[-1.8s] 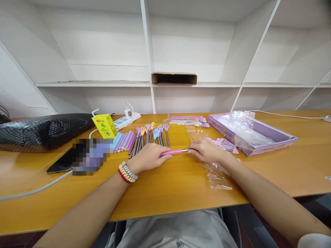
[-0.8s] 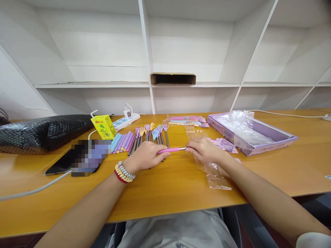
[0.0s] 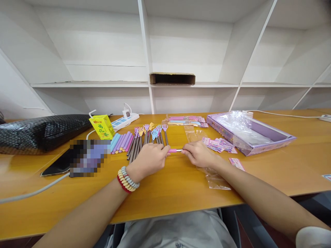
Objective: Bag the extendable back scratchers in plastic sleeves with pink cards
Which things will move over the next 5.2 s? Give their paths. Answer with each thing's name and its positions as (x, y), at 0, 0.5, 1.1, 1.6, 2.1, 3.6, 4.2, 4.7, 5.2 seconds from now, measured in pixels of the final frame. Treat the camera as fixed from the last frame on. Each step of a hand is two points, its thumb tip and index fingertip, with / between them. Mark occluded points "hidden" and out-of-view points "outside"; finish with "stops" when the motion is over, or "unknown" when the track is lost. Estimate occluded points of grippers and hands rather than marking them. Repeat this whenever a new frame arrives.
pink extendable back scratcher: (173, 151) (170, 156) (169, 149) (166, 139) (172, 127) (200, 127) (194, 126) (181, 128) (171, 125)
left hand: (168, 153)/(166, 153) (175, 158)/(171, 158) (170, 151)/(166, 150) (153, 139)/(151, 141) (139, 132)/(139, 133) (136, 133)/(139, 133) (133, 132)/(136, 130) (129, 130)/(127, 132) (120, 128)/(119, 120)
right hand: (183, 151)/(185, 154) (180, 158)/(183, 160) (185, 149)/(185, 151) (195, 140)/(199, 143) (216, 122)/(218, 116) (278, 109)/(263, 125) (270, 110)/(259, 123) (264, 114)/(256, 124) unknown

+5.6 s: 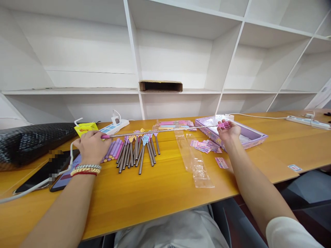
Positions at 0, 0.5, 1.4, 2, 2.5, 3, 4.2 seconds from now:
pink extendable back scratcher: (159, 131) (161, 133) (153, 153) (157, 155) (160, 150) (160, 153) (164, 124)
left hand: (109, 137)/(106, 137) (107, 139)/(102, 143) (151, 151)/(147, 154) (154, 154)/(150, 157) (159, 153)/(160, 146) (160, 157)/(157, 156) (108, 132)/(112, 130)
right hand: (230, 120)/(229, 121) (235, 116)/(233, 124) (170, 151)/(171, 158) (172, 151)/(175, 158) (174, 146)/(173, 152) (172, 149)/(173, 153) (233, 113)/(234, 112)

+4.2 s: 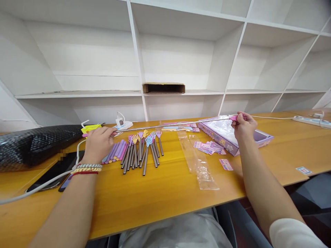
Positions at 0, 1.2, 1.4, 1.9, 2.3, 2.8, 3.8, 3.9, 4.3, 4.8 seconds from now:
pink extendable back scratcher: (167, 125) (163, 134) (161, 136) (154, 146) (154, 156) (161, 151) (200, 134) (204, 133) (197, 148) (189, 148)
clear plastic sleeve: (195, 158) (195, 158) (195, 158) (195, 158) (195, 158) (195, 158) (195, 158) (195, 158) (193, 159) (179, 157)
left hand: (113, 134)/(116, 131) (118, 142)/(114, 144) (117, 144)/(111, 148) (142, 149)/(137, 153) (158, 155)/(154, 159) (160, 153)/(160, 151) (173, 164)/(172, 150) (174, 169)/(174, 156) (175, 174)/(174, 167) (176, 163)/(176, 155)
right hand: (237, 113)/(238, 113) (230, 118)/(229, 118) (224, 121)/(222, 121) (182, 140)/(183, 141) (170, 155)/(171, 153) (175, 149)/(176, 148) (196, 127)/(197, 134) (197, 129)/(202, 135) (189, 157)/(195, 149) (181, 158)/(190, 150)

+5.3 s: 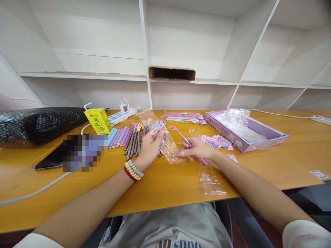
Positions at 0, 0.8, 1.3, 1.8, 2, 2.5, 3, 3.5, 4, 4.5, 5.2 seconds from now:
pink extendable back scratcher: (189, 143) (192, 138) (195, 142) (196, 140) (194, 142) (192, 145) (179, 139) (168, 138) (162, 140) (162, 136) (158, 137)
clear plastic sleeve: (161, 136) (167, 137) (153, 128) (160, 132) (155, 131) (160, 134) (152, 127) (152, 130) (139, 131) (145, 129) (152, 132)
left hand: (165, 132)/(165, 128) (175, 145)/(174, 139) (164, 134)/(164, 134) (168, 138)/(166, 136) (167, 135)/(165, 134) (171, 141)/(171, 138) (164, 133)/(163, 131) (172, 141)/(173, 140) (177, 149)/(180, 147) (156, 127)/(158, 127) (169, 139)/(169, 137)
right hand: (181, 156)/(189, 148) (182, 144)/(191, 141) (185, 142)/(192, 147) (186, 138)/(194, 145) (185, 141)/(192, 146) (183, 146)/(189, 151) (183, 142)/(186, 147) (178, 145)/(177, 135) (177, 150)/(180, 148) (186, 152)/(180, 140) (180, 155)/(177, 141)

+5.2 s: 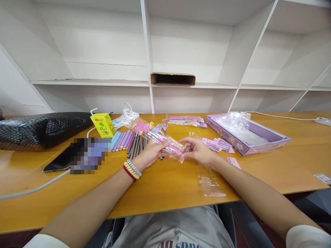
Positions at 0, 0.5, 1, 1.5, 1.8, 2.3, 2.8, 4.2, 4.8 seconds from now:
pink extendable back scratcher: (160, 141) (162, 141) (163, 141) (167, 139) (168, 138) (169, 139) (162, 136) (170, 133) (175, 134)
clear plastic sleeve: (154, 136) (159, 138) (161, 137) (167, 136) (167, 134) (169, 136) (163, 134) (169, 126) (176, 133)
left hand: (170, 142)/(171, 141) (174, 144)/(174, 145) (178, 153)/(177, 151) (175, 146)/(174, 144) (176, 146)/(174, 143) (177, 147)/(176, 145) (170, 140)/(168, 140) (181, 158)/(178, 147) (182, 156)/(179, 146)
right hand: (182, 158)/(178, 144) (179, 164)/(173, 141) (181, 164)/(170, 144) (180, 161)/(171, 145) (179, 162)/(173, 145) (179, 163)/(172, 146) (180, 170)/(175, 158) (178, 153)/(182, 146) (178, 153)/(186, 159)

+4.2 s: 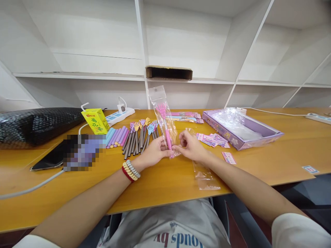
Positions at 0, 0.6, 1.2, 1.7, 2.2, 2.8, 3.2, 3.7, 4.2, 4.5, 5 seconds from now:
pink extendable back scratcher: (166, 129) (171, 130) (177, 132) (175, 132) (174, 130) (167, 129) (171, 132) (174, 134) (175, 136) (173, 134) (172, 133)
clear plastic sleeve: (164, 122) (171, 129) (180, 131) (178, 131) (178, 129) (170, 128) (174, 131) (177, 133) (178, 135) (176, 133) (176, 132)
small pink card: hidden hidden (200, 136) (201, 128) (204, 120) (198, 124) (197, 122) (199, 122) (206, 119) stops
left hand: (176, 154)/(174, 143) (177, 152)/(175, 142) (170, 153)/(174, 145) (169, 152)/(172, 145) (165, 144)/(166, 139) (161, 140)/(160, 131) (164, 143)/(164, 133) (166, 145)/(167, 136) (165, 145)/(167, 137) (163, 142)/(165, 135) (162, 141)/(163, 135)
right hand: (174, 148)/(178, 141) (174, 149)/(182, 155) (199, 135)/(200, 134) (201, 130)/(201, 130) (203, 121)/(206, 125) (195, 125)/(196, 128) (198, 122)/(198, 127) (197, 124)/(197, 126) (204, 120)/(203, 125) (204, 119)/(205, 124) (204, 121)/(205, 118)

